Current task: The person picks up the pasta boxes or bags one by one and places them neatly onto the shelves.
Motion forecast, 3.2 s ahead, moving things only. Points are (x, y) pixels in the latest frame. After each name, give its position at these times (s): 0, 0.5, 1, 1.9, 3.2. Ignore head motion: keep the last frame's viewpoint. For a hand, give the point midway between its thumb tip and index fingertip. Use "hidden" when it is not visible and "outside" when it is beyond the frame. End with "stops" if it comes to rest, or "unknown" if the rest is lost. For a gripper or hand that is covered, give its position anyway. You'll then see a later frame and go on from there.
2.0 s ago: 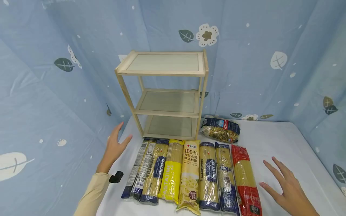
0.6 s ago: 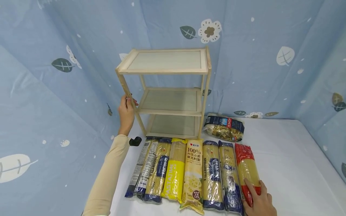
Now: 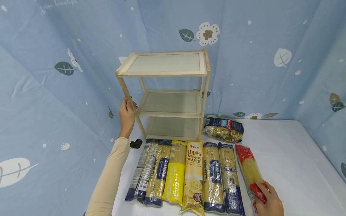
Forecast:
red spaghetti bag: (252, 175) (260, 170) (266, 151) (264, 112) (227, 50)
right hand: (258, 192) (267, 185) (274, 164) (276, 123) (240, 52)

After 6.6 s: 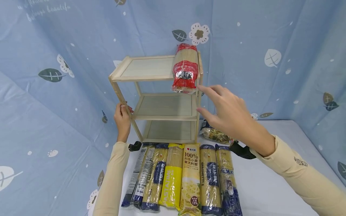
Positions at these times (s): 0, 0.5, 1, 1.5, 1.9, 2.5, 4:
blue and clear spaghetti bag: (228, 179) (228, 179) (228, 179) (228, 179) (228, 179) (226, 178) (228, 172)
right hand: (196, 97) (210, 122) (219, 145) (223, 165) (222, 178) (220, 190) (228, 182)

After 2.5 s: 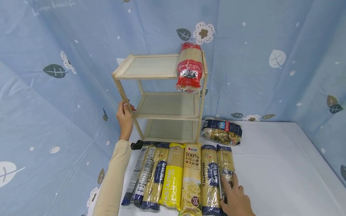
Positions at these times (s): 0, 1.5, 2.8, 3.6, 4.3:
blue and clear spaghetti bag: (228, 179) (231, 173) (235, 110) (229, 76) (204, 51)
right hand: (221, 191) (230, 183) (239, 119) (234, 85) (206, 56)

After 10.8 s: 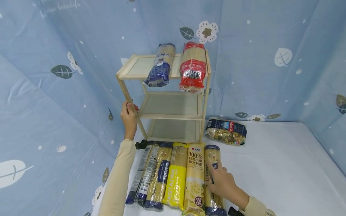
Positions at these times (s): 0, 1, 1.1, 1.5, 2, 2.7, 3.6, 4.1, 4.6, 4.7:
spaghetti bag with navy ends and label: (214, 179) (214, 180) (214, 180) (215, 179) (219, 170) (238, 142) (239, 107) (245, 84) (239, 50) (232, 43)
right hand: (205, 175) (204, 180) (205, 180) (210, 177) (215, 165) (236, 136) (239, 101) (246, 77) (236, 40) (229, 32)

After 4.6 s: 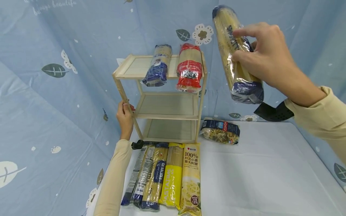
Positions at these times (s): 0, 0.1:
spaghetti bag with navy ends and label: (236, 51) (230, 45)
right hand: (233, 42) (225, 34)

